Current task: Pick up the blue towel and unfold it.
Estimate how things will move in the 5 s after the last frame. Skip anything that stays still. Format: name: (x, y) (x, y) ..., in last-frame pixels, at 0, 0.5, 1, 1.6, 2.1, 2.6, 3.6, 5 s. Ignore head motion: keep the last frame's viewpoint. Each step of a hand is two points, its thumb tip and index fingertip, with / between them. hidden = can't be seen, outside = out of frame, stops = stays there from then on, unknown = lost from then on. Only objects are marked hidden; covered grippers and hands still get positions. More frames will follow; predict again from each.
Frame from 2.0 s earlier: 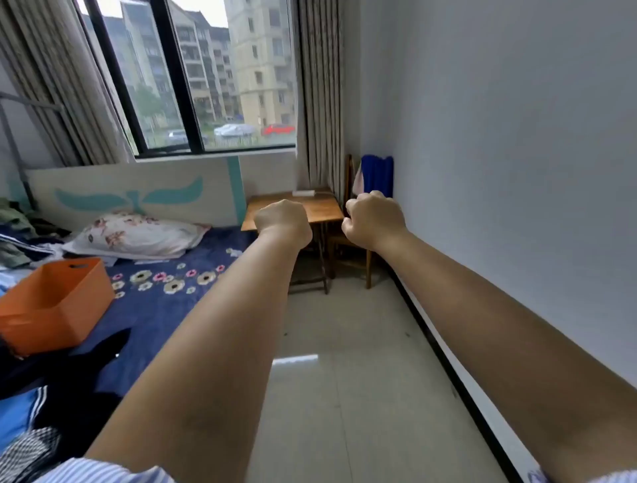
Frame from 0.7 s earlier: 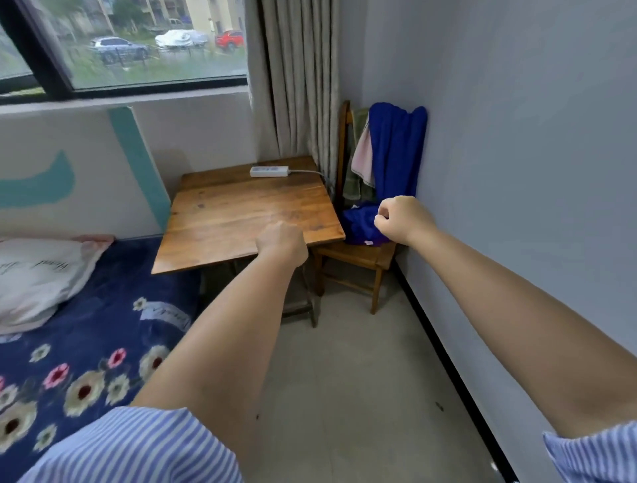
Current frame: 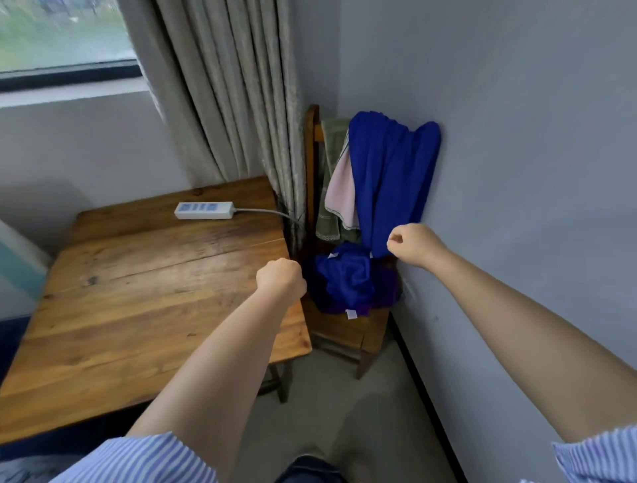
blue towel with white tag: (345, 278) (345, 278) (345, 278) (343, 262) (340, 223) (229, 143) (156, 304) (151, 306)
left hand: (297, 276)/(292, 281) (321, 250)/(319, 255) (345, 270)/(336, 261) (332, 259)/(330, 260) (320, 205)/(322, 210) (169, 79)/(180, 80) (105, 326)/(107, 330) (71, 334)/(72, 338)
right hand: (394, 240)/(392, 249) (373, 254)/(373, 259) (363, 276)/(365, 280) (362, 269)/(363, 268) (357, 192)/(362, 202) (227, 52)/(234, 68) (202, 287)/(212, 293) (211, 311)/(212, 311)

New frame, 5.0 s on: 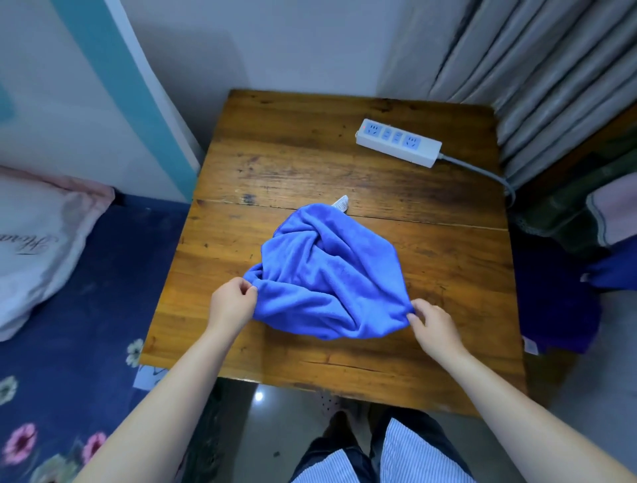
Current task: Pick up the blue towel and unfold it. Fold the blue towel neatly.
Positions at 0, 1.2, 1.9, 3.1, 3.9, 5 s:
blue towel with white tag: (330, 274) (287, 5) (321, 260) (331, 285) (313, 266) (312, 262)
left hand: (247, 287)/(251, 296) outside (228, 342)/(223, 336) (268, 215)/(265, 214) (222, 207)/(225, 210) (238, 202)/(238, 205)
right hand: (409, 316)/(404, 312) outside (429, 305)/(423, 298) (369, 196)/(384, 191) (363, 173)/(359, 176) (360, 190)/(359, 194)

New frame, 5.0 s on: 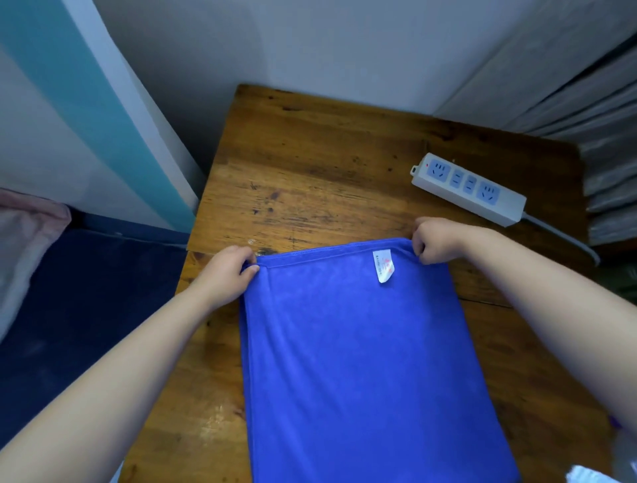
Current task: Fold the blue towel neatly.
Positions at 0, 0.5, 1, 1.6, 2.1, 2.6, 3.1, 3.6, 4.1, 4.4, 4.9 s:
blue towel with white tag: (363, 368) (364, 375) (373, 384) (456, 202) (472, 236) (489, 139) (379, 385) (375, 463) (362, 468) (351, 437) (353, 435)
left hand: (256, 263)/(255, 267) (239, 257)/(242, 255) (225, 270)/(227, 266) (81, 89)/(113, 79) (158, 91)/(173, 91) outside (182, 432)/(193, 421) outside outside outside outside
right hand: (422, 257)/(422, 263) (436, 246)/(441, 251) (470, 243)/(460, 241) outside outside outside (560, 417)/(558, 421) outside outside outside outside

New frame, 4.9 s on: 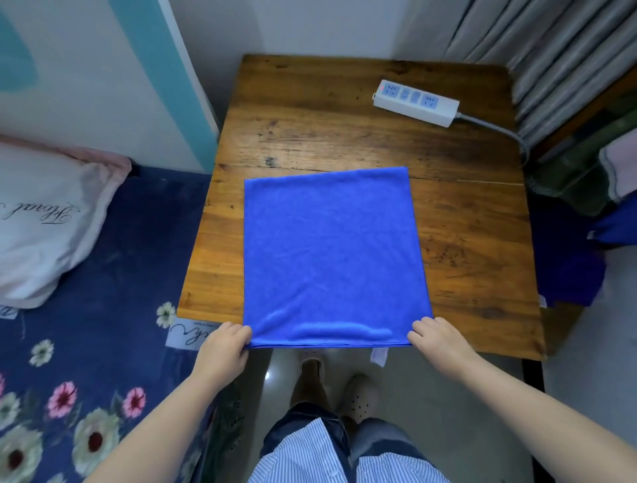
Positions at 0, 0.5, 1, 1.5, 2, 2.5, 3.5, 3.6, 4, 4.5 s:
blue towel with white tag: (332, 259) (338, 263) (332, 231) (328, 230) (329, 228) (332, 231) (327, 187) stops
left hand: (231, 377)/(240, 355) (240, 339)/(226, 332) (240, 209)/(241, 207) (242, 200)/(244, 204) (249, 201)/(237, 194) (295, 238)/(281, 239) (259, 217)/(280, 189) (255, 228)/(277, 196) (336, 195)/(323, 178) (356, 182)/(343, 169)
right hand: (450, 363)/(430, 355) (442, 316)/(446, 315) (419, 183)/(413, 182) (403, 175)/(400, 176) (394, 184)/(401, 172) (370, 239)/(379, 231) (400, 229)/(382, 202) (398, 237)/(383, 206) (388, 236)/(391, 237) (403, 209)/(412, 197)

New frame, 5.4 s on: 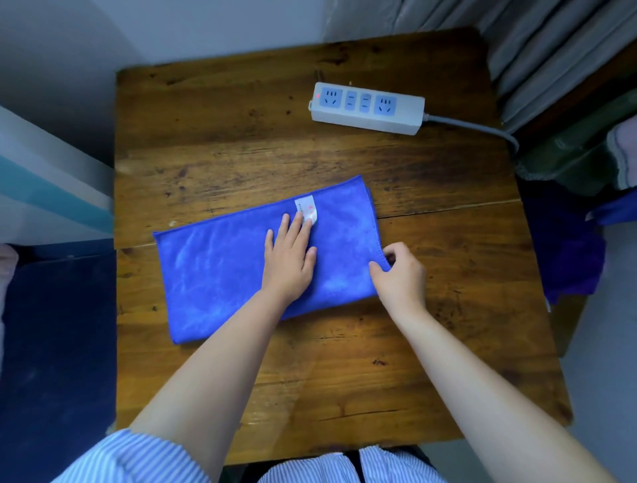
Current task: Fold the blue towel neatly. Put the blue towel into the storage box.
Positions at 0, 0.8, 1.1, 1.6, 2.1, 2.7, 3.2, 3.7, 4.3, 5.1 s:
blue towel with white tag: (271, 259) (219, 274) (221, 273) (225, 271) (223, 275) (226, 271) (226, 271) (226, 271) (217, 270) outside
left hand: (312, 245)/(306, 217) (97, 333)/(112, 312) (123, 312)/(138, 294) (184, 263)/(182, 277) (151, 278)/(160, 273) (192, 318)/(199, 306) (194, 308)/(187, 280) (217, 355)/(203, 309) (174, 335)/(194, 318) outside
right hand: (376, 259)/(381, 252) (194, 339)/(188, 326) (224, 351)/(207, 313) (253, 321)/(241, 291) (227, 336)/(219, 304) (227, 289)/(246, 268) (251, 228)/(255, 198) (271, 316)/(243, 303) (290, 332)/(262, 318) outside

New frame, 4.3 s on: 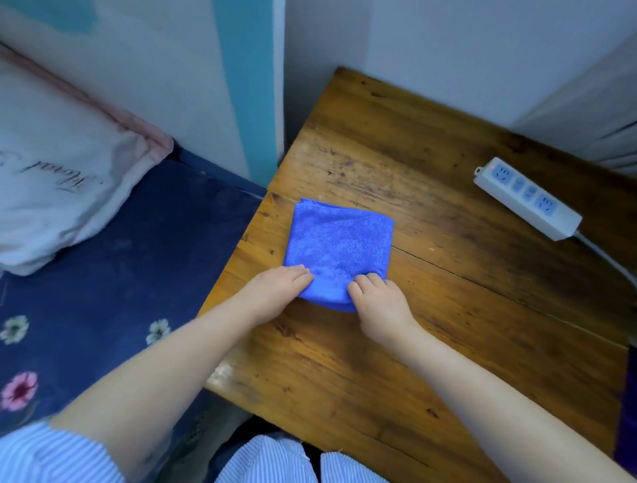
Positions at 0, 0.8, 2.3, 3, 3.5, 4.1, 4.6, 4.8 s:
blue towel with white tag: (339, 253) outside outside outside outside outside outside outside
left hand: (291, 283)/(303, 279) outside outside outside outside outside outside unknown
right hand: (374, 339)/(360, 313) outside/(4, 466) outside outside outside outside outside outside

